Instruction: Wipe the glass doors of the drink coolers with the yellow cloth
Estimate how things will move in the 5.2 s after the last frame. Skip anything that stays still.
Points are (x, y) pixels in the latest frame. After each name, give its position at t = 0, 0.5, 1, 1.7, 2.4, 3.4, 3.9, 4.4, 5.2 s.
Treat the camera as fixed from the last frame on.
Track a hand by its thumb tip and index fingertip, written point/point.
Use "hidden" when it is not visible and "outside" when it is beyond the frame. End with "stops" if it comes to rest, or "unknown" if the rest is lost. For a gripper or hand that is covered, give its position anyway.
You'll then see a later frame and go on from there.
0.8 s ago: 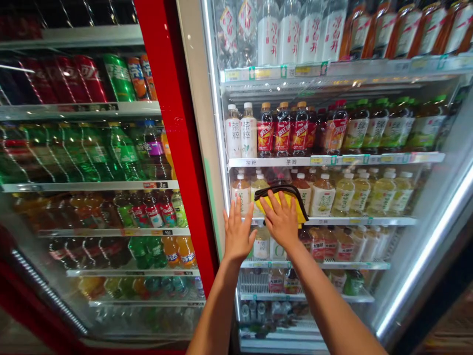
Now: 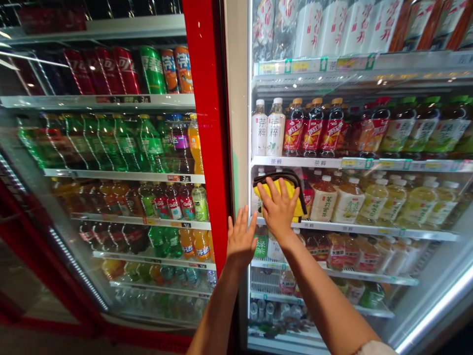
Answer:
yellow cloth with black edging: (280, 193) (273, 203) (265, 213) (290, 220) (313, 233) (360, 237) (380, 239) (397, 237) (436, 230)
left hand: (254, 237)/(256, 213) (247, 245)/(251, 222) (247, 250)/(247, 228) (251, 247)/(250, 223) (276, 243)/(276, 219) (317, 240)/(323, 216) (331, 240)/(340, 217) (350, 242)/(360, 219) (384, 240)/(397, 219)
right hand: (268, 203)/(260, 187) (260, 211)/(249, 199) (249, 221)/(238, 216) (274, 230)/(266, 216) (299, 242)/(292, 225) (346, 242)/(338, 226) (364, 244)/(356, 228) (381, 241)/(369, 226) (412, 232)/(414, 215)

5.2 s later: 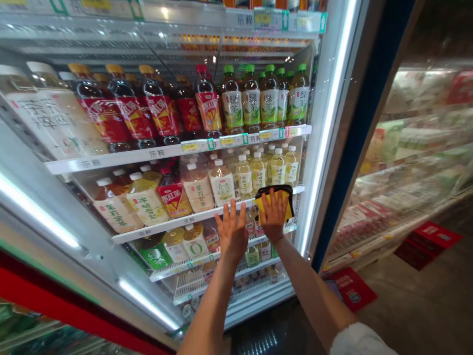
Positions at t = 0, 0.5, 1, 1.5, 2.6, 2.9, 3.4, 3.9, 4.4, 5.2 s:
yellow cloth with black edging: (275, 203) (297, 207) (307, 206) (315, 202) (308, 212) (292, 228) (281, 232) (263, 238) (246, 242) (213, 267)
left hand: (242, 227)/(244, 205) (256, 221)/(259, 200) (268, 219)/(273, 196) (278, 215)/(287, 195) (264, 235)/(268, 215) (256, 245)/(256, 223) (237, 258)/(230, 235) (219, 272)/(218, 247) (185, 288)/(186, 259) (153, 304)/(154, 275)
right hand: (262, 210)/(261, 194) (286, 211)/(288, 196) (300, 205)/(308, 190) (307, 202)/(317, 188) (297, 219)/(298, 203) (284, 236)/(274, 228) (274, 244)/(260, 237) (258, 251)/(242, 244) (239, 254)/(224, 245) (208, 279)/(187, 272)

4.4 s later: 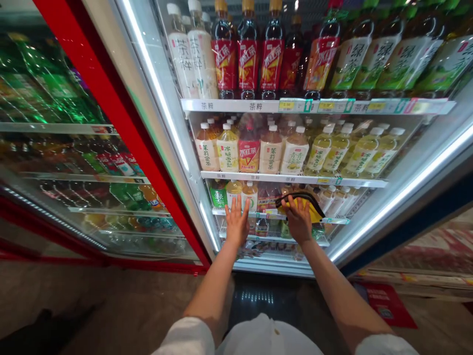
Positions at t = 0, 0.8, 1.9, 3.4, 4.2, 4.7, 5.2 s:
yellow cloth with black edging: (301, 206) (265, 215) (234, 202) (204, 211) (207, 204) (207, 212) (219, 223)
left hand: (242, 220)/(248, 200) (220, 221)/(225, 202) (195, 230)/(198, 209) (180, 256)/(177, 232) (191, 240)/(184, 229) (199, 237)/(191, 235) (198, 235)/(194, 229)
right hand: (290, 214)/(279, 202) (259, 222)/(245, 210) (226, 212)/(213, 201) (197, 220)/(181, 217) (197, 216)/(186, 212) (199, 224)/(190, 220) (212, 229)/(203, 227)

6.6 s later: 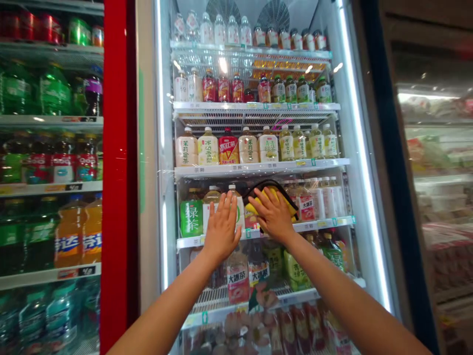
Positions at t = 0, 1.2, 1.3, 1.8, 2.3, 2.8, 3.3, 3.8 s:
yellow cloth with black edging: (271, 202) (324, 191) (341, 197) (358, 199) (374, 195) (376, 195) (382, 200) (384, 223)
left hand: (239, 225)/(236, 198) (291, 215)/(292, 192) (292, 216)/(295, 193) (306, 217)/(316, 195) (315, 218)/(327, 197) (327, 218)/(337, 198) (333, 223)/(345, 203) (336, 231)/(352, 214)
right hand: (259, 214)/(249, 199) (312, 194)/(309, 177) (326, 197)/(330, 180) (342, 197)/(346, 182) (359, 191)/(363, 178) (362, 193)/(368, 180) (377, 198)/(383, 187) (372, 220)/(378, 208)

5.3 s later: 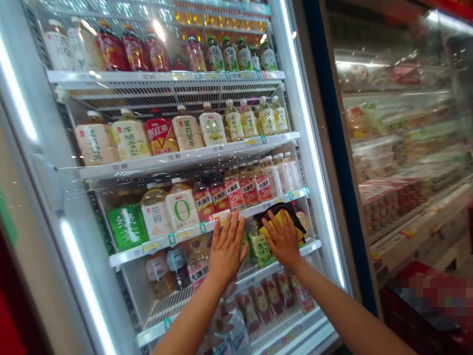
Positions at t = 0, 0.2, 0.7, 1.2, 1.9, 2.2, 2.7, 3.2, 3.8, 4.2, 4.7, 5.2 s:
yellow cloth with black edging: (283, 226) (295, 218) (272, 231) (250, 242) (219, 247) (219, 260) (184, 276) (156, 285) (111, 305) (111, 308) (88, 335) (133, 328)
left hand: (248, 243)/(244, 217) (239, 251)/(235, 224) (222, 267)/(213, 239) (199, 283)/(186, 256) (162, 307)/(150, 276) (150, 323)/(142, 290) outside/(111, 318) outside/(84, 342) outside outside outside outside/(96, 345)
right hand: (271, 234)/(262, 218) (282, 222)/(279, 203) (257, 240)/(251, 223) (238, 251)/(229, 236) (204, 255)/(197, 234) (212, 272)/(194, 267) (171, 292)/(149, 291) (140, 304)/(113, 308) (92, 327)/(71, 328) (88, 337)/(62, 340) outside (135, 347)/(120, 345)

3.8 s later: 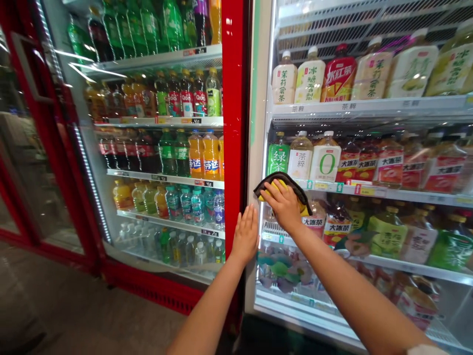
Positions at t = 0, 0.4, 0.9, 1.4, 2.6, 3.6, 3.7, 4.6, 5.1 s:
yellow cloth with black edging: (282, 194) (280, 196) (269, 203) (290, 215) (319, 221) (346, 216) (358, 207) (381, 226) (423, 237)
left hand: (255, 233)/(257, 209) (253, 234)/(253, 210) (246, 239)/(245, 214) (275, 235)/(275, 210) (331, 240)/(343, 221) (357, 234)/(366, 213) (375, 227)/(380, 203) (397, 245)/(408, 224) (431, 253)/(462, 239)
right hand: (272, 200)/(262, 194) (268, 204)/(257, 198) (261, 209)/(251, 205) (292, 225)/(284, 219) (400, 247)/(392, 232) (438, 259)/(435, 236) (450, 256)/(449, 234) outside outside

